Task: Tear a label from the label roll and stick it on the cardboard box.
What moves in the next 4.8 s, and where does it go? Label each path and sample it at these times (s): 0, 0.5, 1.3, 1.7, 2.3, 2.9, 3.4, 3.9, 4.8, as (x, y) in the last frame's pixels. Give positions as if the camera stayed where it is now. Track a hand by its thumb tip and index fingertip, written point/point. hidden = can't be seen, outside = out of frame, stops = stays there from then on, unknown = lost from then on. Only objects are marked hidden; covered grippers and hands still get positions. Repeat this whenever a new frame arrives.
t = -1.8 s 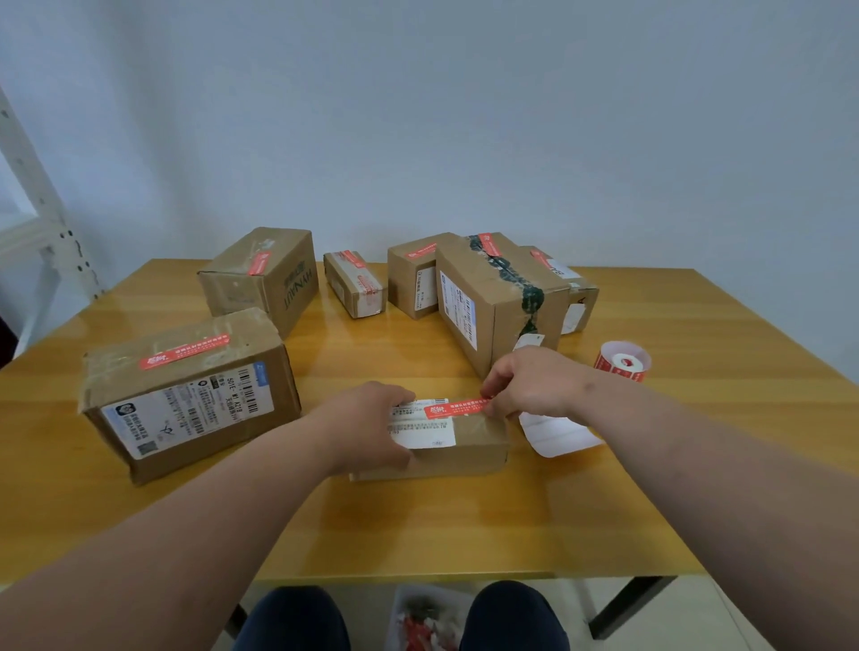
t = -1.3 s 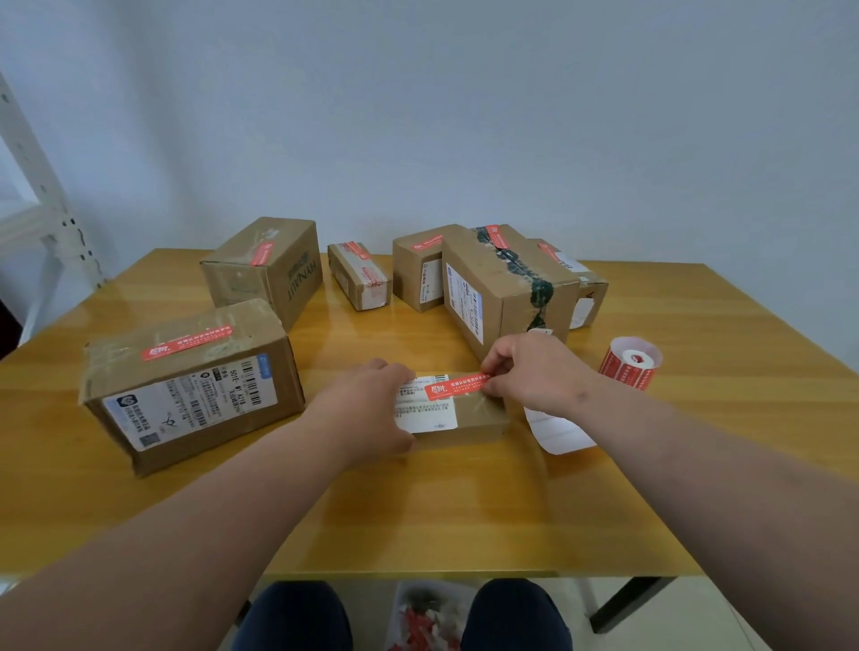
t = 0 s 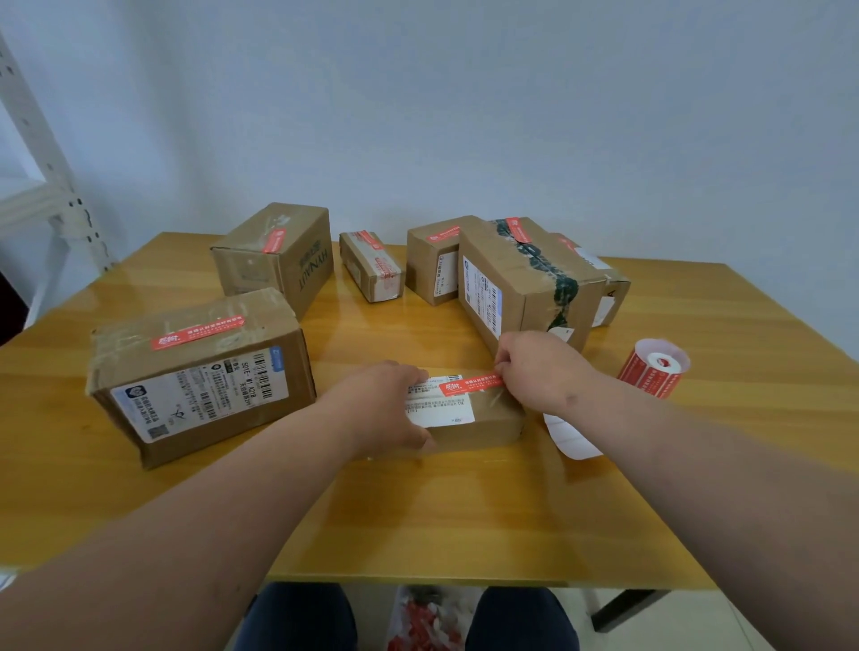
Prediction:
red label sticker: (471, 384) (473, 383) (470, 379) (468, 377) (467, 333) (442, 373) (434, 374) (435, 388) (433, 395)
left hand: (437, 436)/(432, 360) (437, 440)/(431, 362) (436, 439)/(430, 361) (436, 439)/(430, 361) (438, 443)/(423, 343) (426, 348)/(409, 385) (409, 379)/(403, 382) (410, 386)/(402, 384) (410, 393)/(400, 390)
right hand: (503, 364)/(498, 365) (504, 360)/(501, 364) (481, 354)/(493, 360) (477, 352)/(487, 355) (484, 312)/(494, 318) (452, 354)/(463, 358) (450, 350)/(459, 357) (451, 377)/(458, 354) (449, 380)/(454, 369)

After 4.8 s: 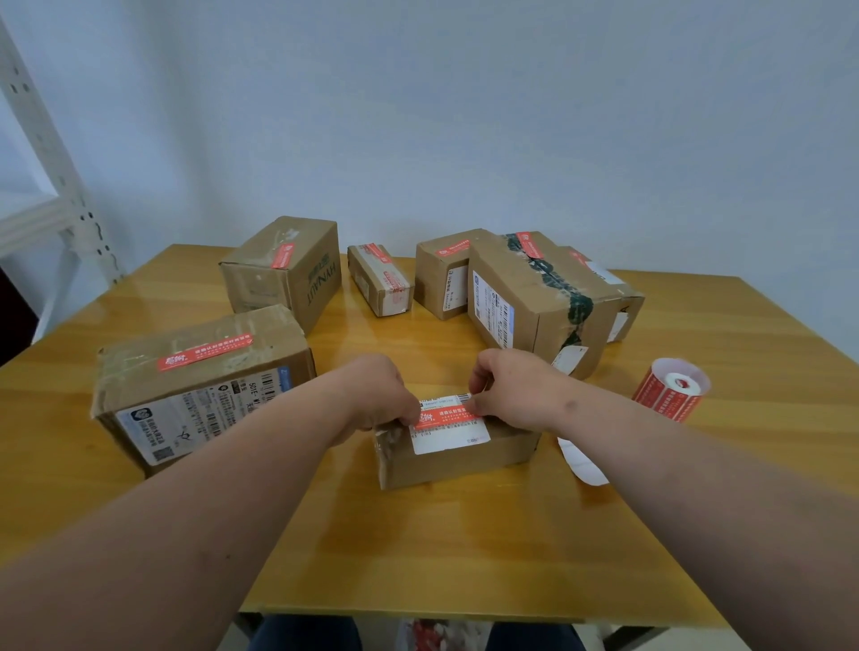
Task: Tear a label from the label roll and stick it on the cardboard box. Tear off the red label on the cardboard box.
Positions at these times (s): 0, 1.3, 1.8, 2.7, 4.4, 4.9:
small flat cardboard box with white shipping label: (456, 444) (458, 447) (457, 446) (452, 447) (335, 347) (335, 347)
brown HYNAUT cardboard box: (283, 268) (283, 268) (283, 268) (283, 268) (267, 259) (317, 135)
red label sticker: (444, 416) (447, 422) (449, 421) (444, 425) (340, 333) (340, 333)
red label sticker: (282, 255) (282, 255) (282, 255) (282, 255) (282, 255) (361, 117)
left hand: (420, 414)/(410, 410) (448, 421)/(421, 403) (428, 414)/(423, 403) (416, 431)/(421, 403) unknown
right hand: (460, 401)/(466, 389) (446, 419)/(474, 400) (467, 403)/(479, 407) (474, 435)/(472, 401) (292, 259)/(285, 267) (326, 112)/(372, 148)

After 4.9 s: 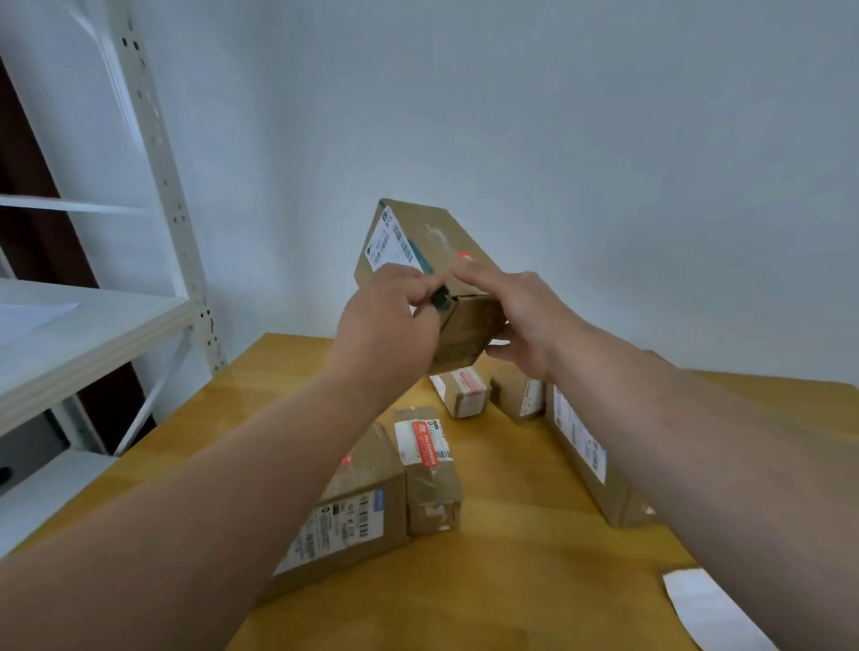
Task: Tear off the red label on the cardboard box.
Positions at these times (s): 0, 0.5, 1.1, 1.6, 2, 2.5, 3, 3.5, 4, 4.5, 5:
brown HYNAUT cardboard box: (432, 282) (615, 469) outside outside outside outside outside stops
red label sticker: (464, 256) (647, 373) (597, 542) (579, 527) (578, 523) (580, 517) (575, 488) (558, 502) (540, 542) (535, 550) (535, 550)
left hand: (425, 295)/(450, 273) (583, 427)/(612, 437) outside/(535, 497) outside/(533, 495) outside/(535, 495) outside/(530, 493) outside/(542, 513) (542, 553)/(531, 581) (521, 545)/(501, 573) (510, 550)/(492, 558) (511, 551)/(492, 558)
right hand: (443, 264)/(471, 280) (630, 479)/(634, 343) (642, 593)/(621, 519) (630, 520)/(641, 531) (619, 510)/(625, 489) (617, 487)/(625, 500) (626, 469)/(639, 495) (604, 483)/(618, 510) (574, 530)/(613, 551) (571, 544)/(598, 554) (574, 548)/(601, 558)

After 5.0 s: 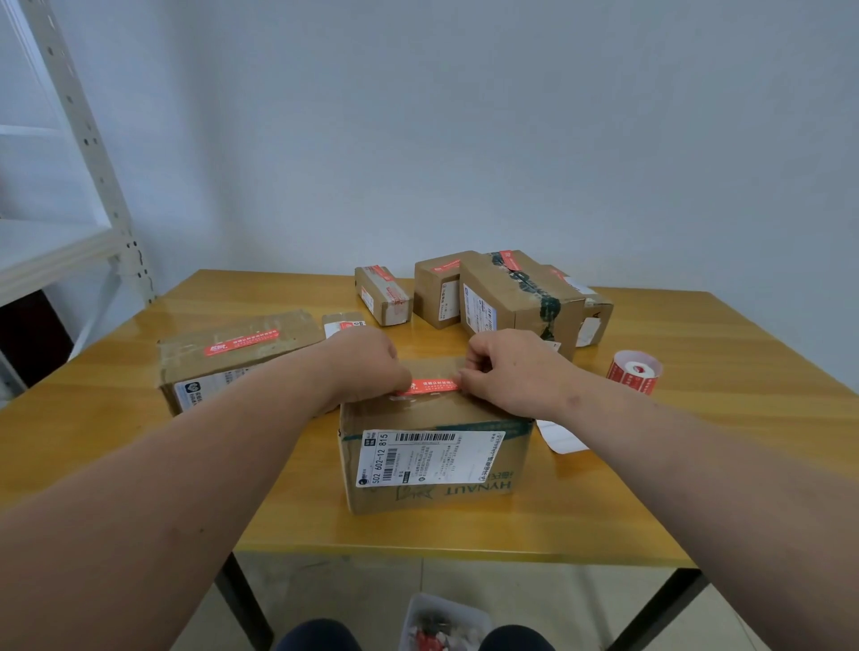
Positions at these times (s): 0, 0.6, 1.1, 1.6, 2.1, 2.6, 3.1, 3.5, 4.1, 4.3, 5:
red label sticker: (428, 387) (431, 389) (431, 391) (435, 390) (435, 385) (436, 390) (442, 393) stops
left hand: (405, 381)/(390, 386) (410, 383)/(393, 387) (412, 390)/(396, 388) (415, 387)/(397, 385) (414, 384)/(391, 386) (419, 391)/(394, 382) (439, 380)/(415, 363) (433, 395)/(419, 359) (421, 380)/(420, 356) (421, 384)/(420, 355) (436, 388)/(425, 356)
right hand: (450, 370)/(470, 377) (450, 370)/(471, 377) (451, 373)/(474, 378) (457, 374)/(480, 380) (459, 369)/(479, 379) (456, 376)/(483, 375) (441, 373)/(459, 349) (463, 394)/(453, 362) (469, 382)/(453, 358) (469, 390)/(451, 359) (478, 394)/(451, 362)

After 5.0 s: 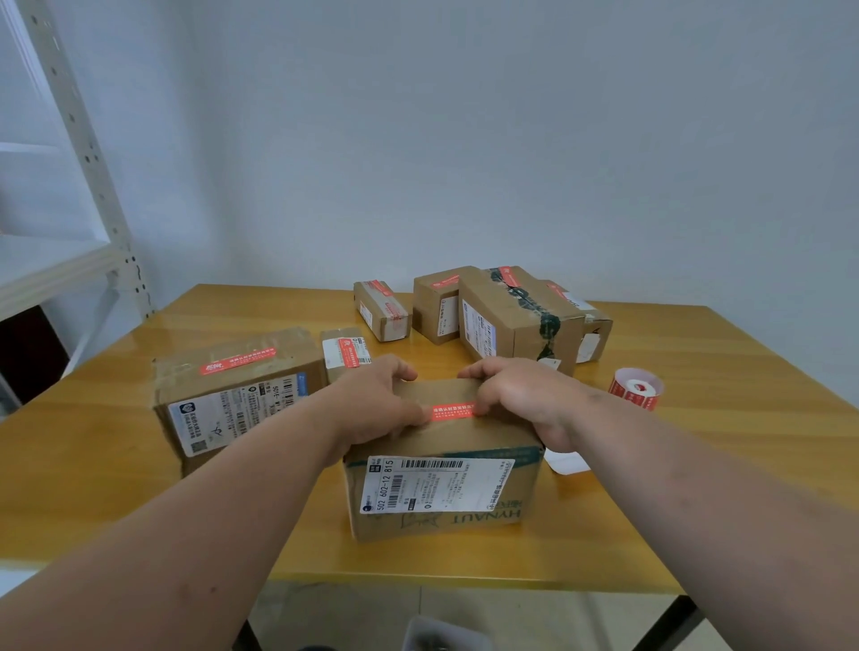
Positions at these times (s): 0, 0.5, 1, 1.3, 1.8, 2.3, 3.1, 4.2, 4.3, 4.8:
brown HYNAUT cardboard box: (442, 459) (442, 459) (442, 459) (443, 459) (448, 434) (460, 438) (455, 460) (431, 448) stops
red label sticker: hidden hidden hidden hidden (414, 484) (432, 442) (472, 438) (471, 399) (466, 391) (464, 392)
left hand: (435, 408)/(424, 375) (431, 405)/(422, 375) (385, 401)/(418, 370) (414, 471)/(423, 384) (370, 349)/(377, 416) (369, 394)/(370, 413) (420, 438)/(414, 376) (450, 470)/(418, 396) (449, 465)/(416, 370) (453, 467)/(411, 393)
right hand: (478, 415)/(450, 380) (456, 406)/(449, 377) (456, 397)/(451, 368) (484, 473)/(453, 371) (499, 402)/(471, 362) (492, 380)/(499, 397) (480, 383)/(495, 326) (497, 358)/(503, 385) (502, 363)/(494, 373) (495, 383)/(507, 396)

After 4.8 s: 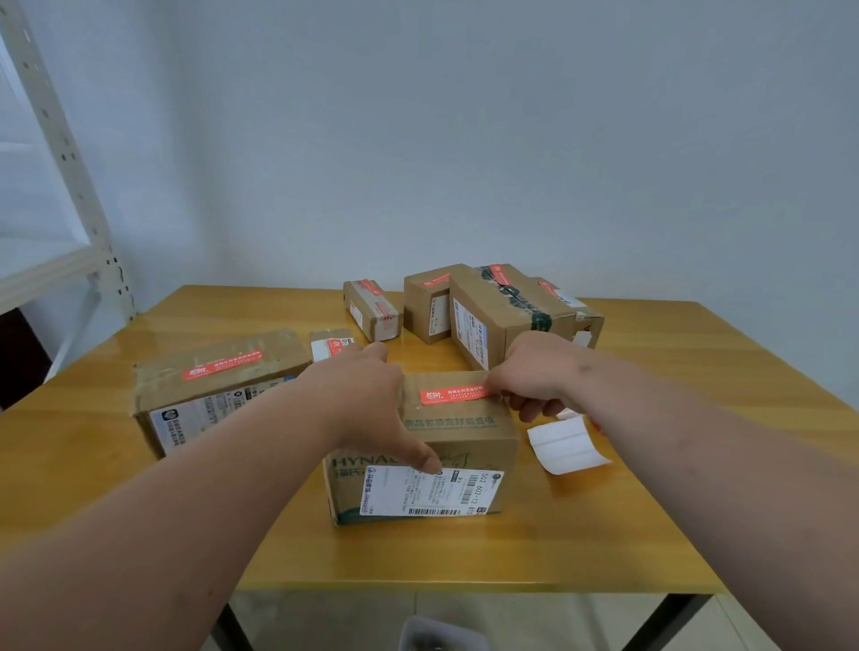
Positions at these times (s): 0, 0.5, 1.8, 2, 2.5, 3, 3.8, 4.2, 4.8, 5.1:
red label sticker: (455, 393) (458, 393) (453, 394) (453, 394) (455, 392) (453, 390) (443, 369) (432, 340) (424, 353) (417, 359)
left hand: (445, 470)/(401, 395) (445, 470)/(401, 399) (445, 470)/(398, 402) (445, 470)/(397, 399) (442, 471)/(396, 403) (443, 472)/(398, 400) (444, 468)/(401, 399) (420, 324)/(403, 340) (398, 358)/(384, 369) (405, 363)/(385, 375)
right hand: (486, 383)/(498, 397) (506, 375)/(478, 379) (495, 383)/(487, 384) (491, 384)/(486, 385) (491, 369)/(489, 384) (484, 378)/(470, 374) (474, 332)/(465, 345) (474, 325)/(470, 336) (470, 338)/(466, 335) (447, 295)/(452, 345)

